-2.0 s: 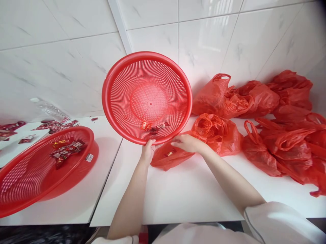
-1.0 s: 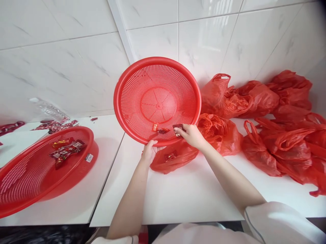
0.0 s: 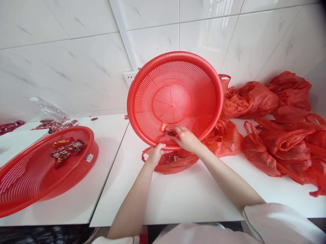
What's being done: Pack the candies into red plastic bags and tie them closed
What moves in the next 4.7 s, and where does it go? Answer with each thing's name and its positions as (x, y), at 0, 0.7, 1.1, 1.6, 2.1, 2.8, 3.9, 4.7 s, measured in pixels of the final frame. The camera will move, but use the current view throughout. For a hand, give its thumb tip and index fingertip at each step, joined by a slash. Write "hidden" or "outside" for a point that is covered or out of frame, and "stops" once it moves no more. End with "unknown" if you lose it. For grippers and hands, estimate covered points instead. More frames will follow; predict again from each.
orange-red wrapped candy: (169, 129) (181, 126) (182, 126) (187, 127) (188, 126) hidden hidden hidden
orange wrapped candy: (164, 127) (164, 127) (164, 127) (164, 127) (164, 127) (164, 127) (171, 132) hidden
right hand: (174, 137)/(170, 129) (180, 126)/(180, 120) (184, 121)/(184, 122) (187, 115)/(184, 126) (189, 114)/(188, 127) (174, 139)/(170, 132) (173, 139)/(169, 130) unknown

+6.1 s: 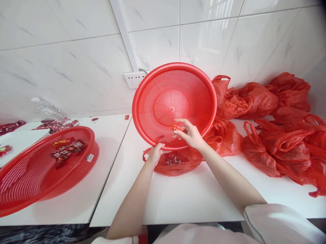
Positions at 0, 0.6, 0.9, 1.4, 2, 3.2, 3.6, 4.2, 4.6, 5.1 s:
red plastic colander: (174, 106) (175, 107) (164, 106) (158, 84) (168, 80) (48, 217) (55, 192) (47, 170) stops
red plastic colander: (47, 169) (47, 169) (47, 169) (47, 169) (52, 166) (146, 119) stops
red plastic bag: (177, 162) (177, 162) (177, 162) (177, 162) (177, 162) (177, 162) (177, 162) (175, 159) (175, 158) (171, 151)
orange wrapped candy: (178, 128) (178, 137) hidden hidden hidden hidden hidden hidden hidden hidden
left hand: (165, 144)/(166, 143) (165, 144)/(167, 141) (161, 142)/(163, 141) (129, 138)/(134, 134) (102, 144)/(104, 143) unknown
right hand: (175, 132)/(174, 122) (173, 138)/(184, 145) (173, 150)/(180, 151) (190, 120)/(188, 121) (196, 116)/(193, 116) (126, 171)/(124, 175) (102, 167)/(94, 169) (142, 167)/(138, 167) (208, 152)/(209, 154) (208, 120)/(210, 124)

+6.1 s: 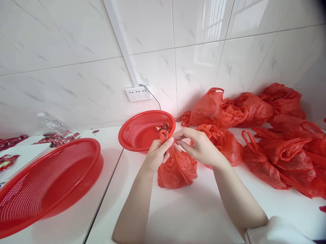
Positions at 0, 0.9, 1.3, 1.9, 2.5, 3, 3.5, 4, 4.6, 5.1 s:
red plastic bag: (176, 167) (171, 153) (181, 169) (175, 166) (182, 164) (183, 163) (202, 141) (312, 131) (293, 127) (293, 127)
red plastic bag: hidden hidden hidden hidden hidden hidden hidden hidden (211, 135) (192, 125)
left hand: (173, 137)/(175, 151) (164, 146)/(171, 152) (171, 154)/(176, 161) (174, 153)/(177, 151) (146, 146)/(148, 159) (165, 147)/(164, 154) (164, 145)/(164, 149) (168, 145)/(167, 150) (169, 147)/(168, 151) (184, 147)/(177, 129)
right hand: (181, 142)/(172, 140) (180, 140)/(175, 138) (176, 139)/(169, 132) (179, 138)/(182, 140) (229, 108)/(215, 131) (189, 136)/(193, 138) (209, 133)/(203, 131) (301, 137)/(309, 135) (217, 135)/(214, 130) (222, 109)/(205, 113)

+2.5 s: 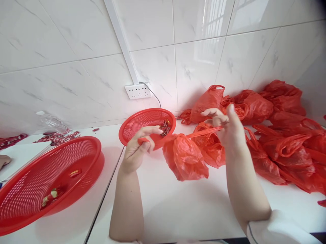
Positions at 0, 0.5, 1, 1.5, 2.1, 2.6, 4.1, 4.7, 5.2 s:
red plastic bag: (185, 158) (184, 160) (196, 139) (305, 129) (288, 125) stops
red plastic bag: hidden hidden hidden hidden (211, 133) (193, 122) (171, 141) (171, 151) (173, 150)
left hand: (148, 142)/(150, 155) (166, 144)/(165, 151) (165, 142)/(165, 147) (169, 142)/(168, 147) (170, 144)/(169, 148) (185, 144)/(178, 126) (162, 140)/(163, 139) (162, 146)/(156, 147) (152, 148)/(161, 144)
right hand: (231, 104)/(216, 128) (190, 133)/(194, 135) (210, 130)/(204, 128) (301, 133)/(309, 131) (218, 132)/(215, 128) (223, 105)/(207, 110) (196, 122)/(193, 137) (183, 142)/(178, 135) (195, 131)/(193, 132)

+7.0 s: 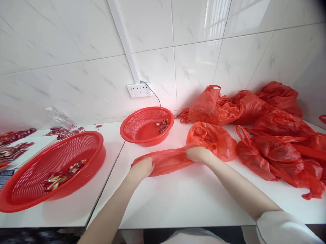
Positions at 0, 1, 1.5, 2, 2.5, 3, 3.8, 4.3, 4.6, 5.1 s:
red plastic colander: (147, 126) (147, 126) (152, 123) (154, 121) (156, 120) (160, 122) (171, 119) (156, 120) (161, 119) (165, 120)
pink and gold wrapped candy: hidden hidden (165, 127) (165, 127) (174, 150) (175, 153) hidden hidden hidden hidden
dark brown wrapped candy: hidden hidden (163, 137) (163, 137) (163, 137) (163, 137) (169, 149) (173, 148) (168, 156) (168, 156)
left hand: (155, 165)/(156, 165) (150, 140)/(154, 145) (155, 149)/(157, 147) unknown
right hand: (178, 155)/(178, 152) (171, 159)/(170, 149) (173, 155)/(169, 151) (173, 154)/(169, 144) (175, 149)/(173, 147) (174, 155)/(174, 147) (170, 155)/(167, 147) (179, 145)/(176, 151) (175, 150)/(172, 143) (170, 156)/(170, 145)

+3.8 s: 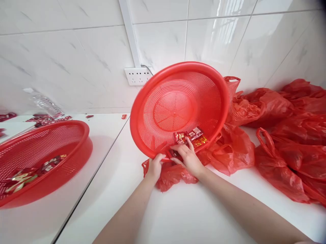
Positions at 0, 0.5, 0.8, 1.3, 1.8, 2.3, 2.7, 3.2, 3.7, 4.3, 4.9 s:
red plastic colander: (178, 111) (157, 111) (164, 108) (171, 110) (168, 109) (164, 107) (155, 104) (156, 103) (148, 100) (163, 111) (172, 113)
dark brown wrapped candy: (175, 152) (182, 152) (174, 165) (174, 165) (174, 165) (174, 165) (174, 165) (174, 165) hidden hidden hidden
long red and white snack packet: (191, 136) (191, 136) (191, 136) (191, 136) (184, 134) (175, 141) (173, 144) (175, 146) (172, 163) (174, 167) (174, 167)
left hand: (164, 155)/(164, 154) (156, 149)/(160, 145) (160, 151)/(163, 147) (164, 153)/(167, 150) unknown
right hand: (172, 158)/(169, 147) (185, 146)/(179, 154) (178, 152)/(175, 143) (172, 159)/(172, 145) (181, 150)/(181, 138) (183, 147)/(184, 139) (179, 149)/(182, 143) (179, 150)/(180, 141) (176, 155)/(176, 159) (173, 138)/(175, 125) (180, 127)/(183, 129)

